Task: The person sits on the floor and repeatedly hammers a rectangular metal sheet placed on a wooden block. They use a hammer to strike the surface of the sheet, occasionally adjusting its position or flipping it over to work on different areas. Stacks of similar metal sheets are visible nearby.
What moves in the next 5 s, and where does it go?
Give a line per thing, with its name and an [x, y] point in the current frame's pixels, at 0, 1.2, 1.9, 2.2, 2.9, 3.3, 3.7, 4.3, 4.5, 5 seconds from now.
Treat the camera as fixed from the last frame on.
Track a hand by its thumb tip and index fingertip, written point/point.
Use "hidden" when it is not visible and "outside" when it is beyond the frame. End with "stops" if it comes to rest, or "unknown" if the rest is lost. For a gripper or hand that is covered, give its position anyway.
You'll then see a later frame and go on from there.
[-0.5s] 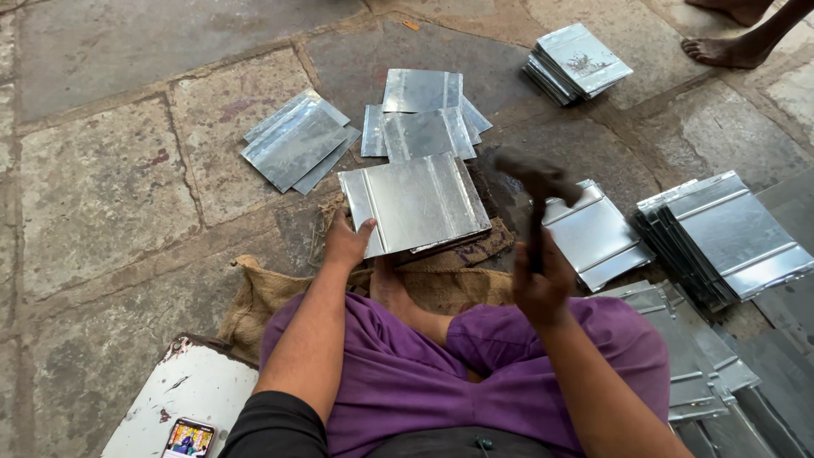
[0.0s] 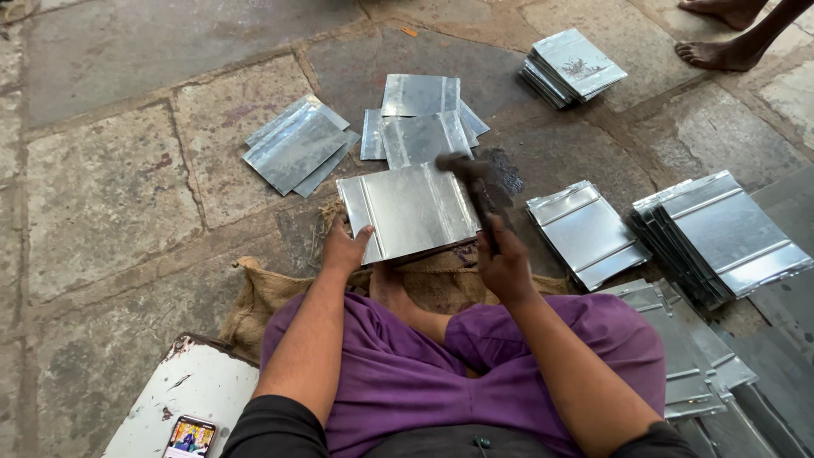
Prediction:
hammer: [477, 197] [506, 135] [494, 203] [487, 216] [499, 232] [498, 231] [498, 234] [494, 237] [498, 239] [505, 241]
ribbed rectangular metal sheet: [406, 210] [402, 219] [397, 213] [396, 213] [366, 193] [390, 216] [396, 225] [394, 214] stops
left hand: [371, 228]/[347, 218] [368, 236]/[344, 229] [366, 231]/[340, 226] [364, 230]/[341, 232] [337, 202]/[330, 191] [455, 201]/[427, 174] [449, 227]/[428, 195] [427, 234]/[412, 196] [381, 223]/[361, 199] [363, 233]/[344, 239]
right hand: [480, 236]/[484, 221] [507, 187]/[511, 178] [501, 238]/[503, 220] [497, 254]/[502, 236] [499, 252]/[497, 261] [501, 255]/[500, 266] [498, 256]/[496, 267] [492, 259]/[492, 259] [495, 253]/[494, 264] [501, 263]/[504, 262]

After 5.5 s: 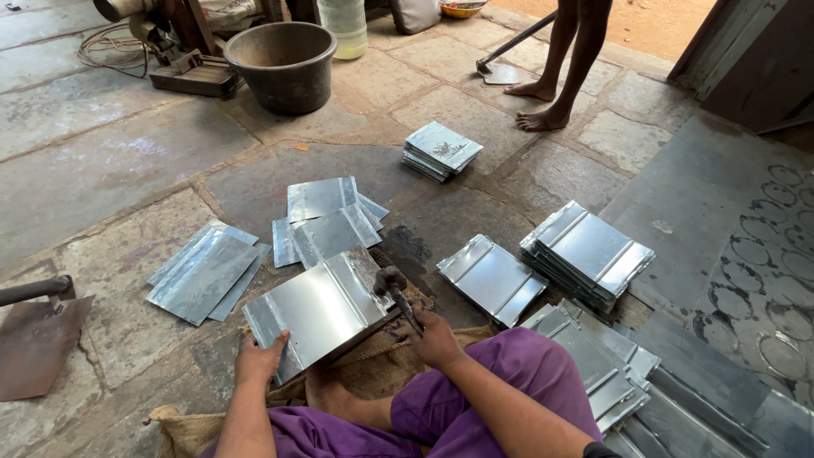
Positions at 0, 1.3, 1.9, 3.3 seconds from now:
hammer: [403, 305] [408, 257] [368, 292] [411, 250]
left hand: [287, 334]/[259, 342] [268, 322]/[241, 337] [266, 318]/[233, 334] [271, 317]/[230, 325]
right hand: [412, 330]/[413, 310] [422, 286]/[420, 277] [389, 308]/[389, 301] [421, 283]/[419, 293]

